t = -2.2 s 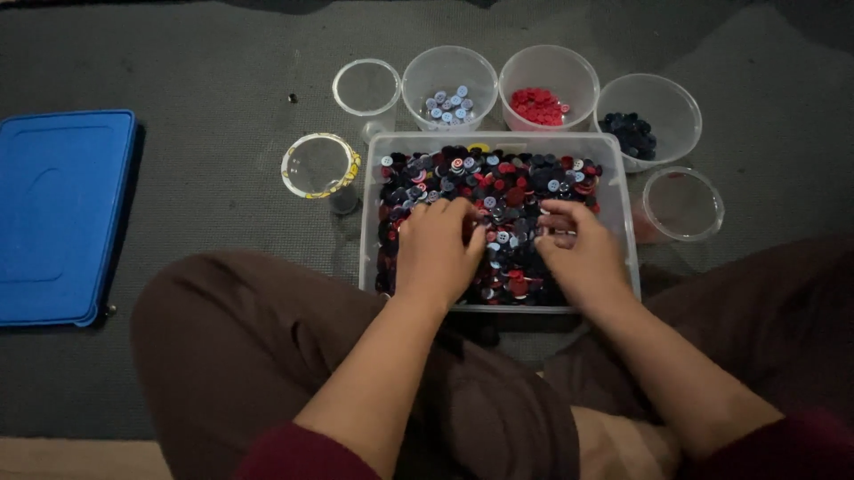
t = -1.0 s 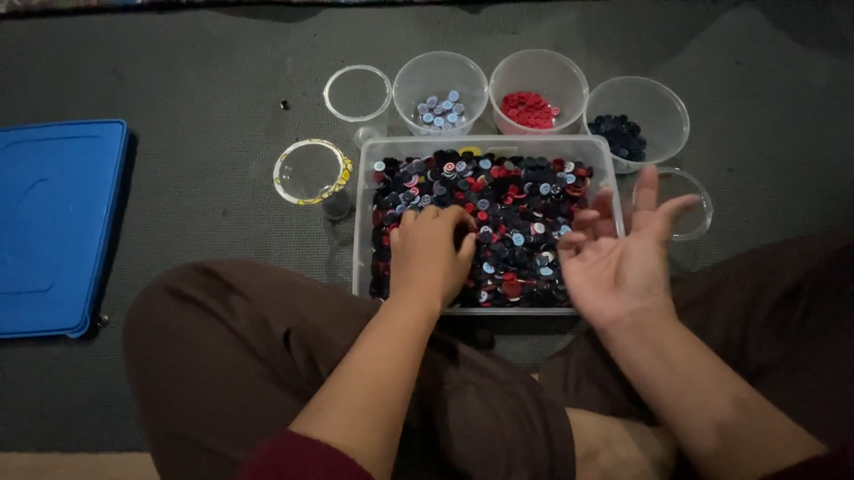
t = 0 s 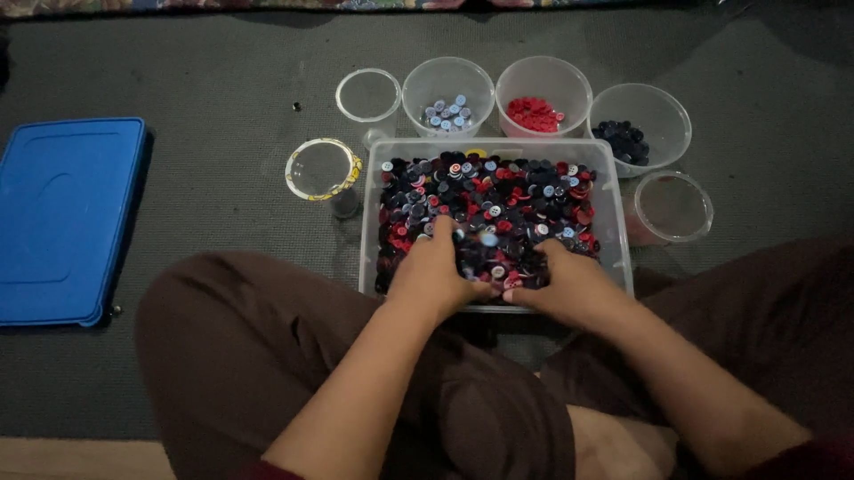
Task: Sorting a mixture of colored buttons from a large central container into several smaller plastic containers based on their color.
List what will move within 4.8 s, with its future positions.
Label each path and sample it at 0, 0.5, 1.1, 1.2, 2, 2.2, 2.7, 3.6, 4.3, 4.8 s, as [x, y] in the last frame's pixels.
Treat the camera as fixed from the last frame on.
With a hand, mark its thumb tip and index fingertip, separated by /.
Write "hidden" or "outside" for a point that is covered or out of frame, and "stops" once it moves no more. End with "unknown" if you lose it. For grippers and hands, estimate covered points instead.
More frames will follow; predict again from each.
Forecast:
handful of mixed buttons: [491, 256] [501, 209] hidden hidden hidden hidden hidden hidden hidden hidden
small black button: hidden hidden hidden hidden hidden hidden hidden hidden [471, 211] [436, 182]
left hand: [492, 291]/[453, 239] [472, 226]/[470, 199] [448, 229]/[477, 196] [461, 232]/[476, 208] [481, 239]/[470, 238] [479, 235]/[466, 236] [480, 236]/[474, 235] [485, 239]/[476, 236] [468, 226]/[461, 216] [436, 194]/[431, 191]
right hand: [508, 299]/[541, 255] [515, 229]/[523, 213] [550, 236]/[535, 206] [545, 238]/[537, 214] [514, 250]/[513, 241] [517, 247]/[515, 239] [519, 247]/[517, 238] [525, 243]/[523, 231] [517, 258]/[510, 239] [511, 260]/[507, 241]

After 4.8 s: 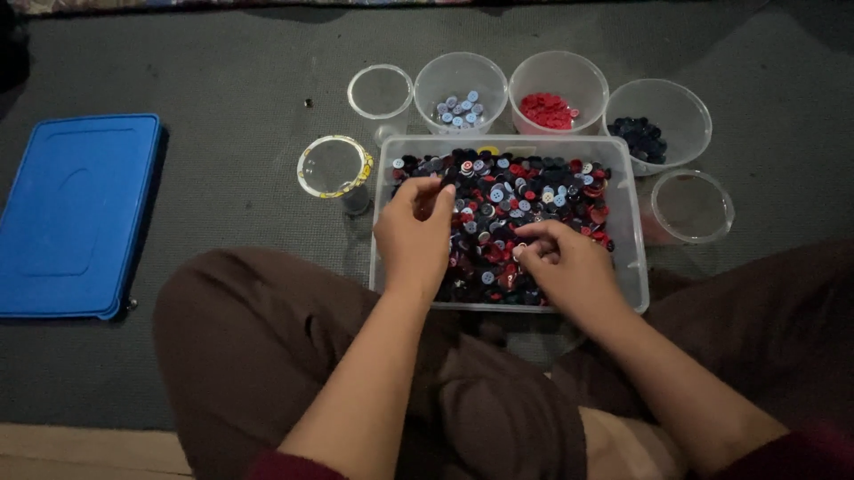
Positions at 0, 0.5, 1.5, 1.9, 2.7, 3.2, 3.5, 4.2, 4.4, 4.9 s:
dark navy button: hidden hidden hidden [543, 219] [527, 217] [519, 220] [558, 192] hidden hidden hidden
left hand: [447, 190]/[441, 187] [359, 166]/[323, 152] [468, 219]/[465, 215] [477, 216]/[472, 208] [513, 225]/[512, 221] [508, 233]/[509, 230] [509, 235]/[505, 230] [499, 239]/[493, 232] [492, 255]/[488, 222] [467, 217]/[471, 210]
right hand: [521, 258]/[517, 239] [523, 258]/[518, 238] [541, 235]/[546, 217] [549, 230]/[549, 219] [544, 222]/[540, 216] [524, 227]/[527, 223] [567, 190]/[562, 201] [563, 170]/[583, 154] [509, 239]/[524, 212] [543, 221]/[539, 211]

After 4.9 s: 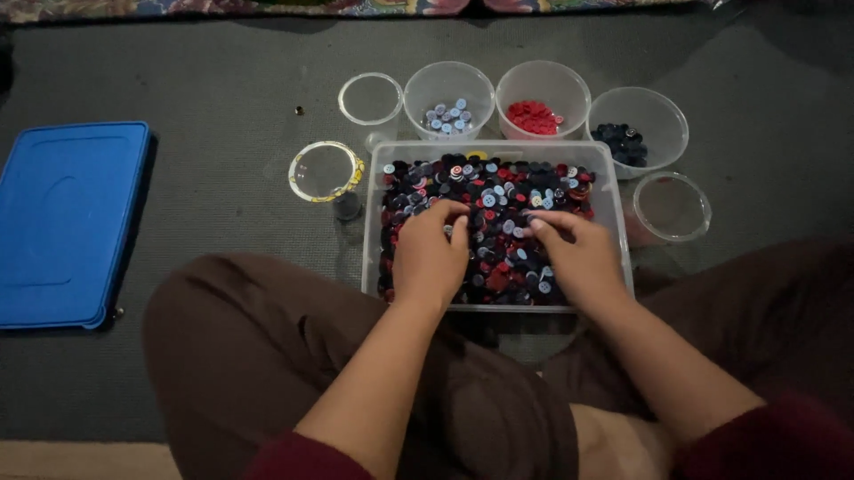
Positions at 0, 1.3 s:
right hand: [533, 227]/[529, 217] [501, 248]/[504, 231]

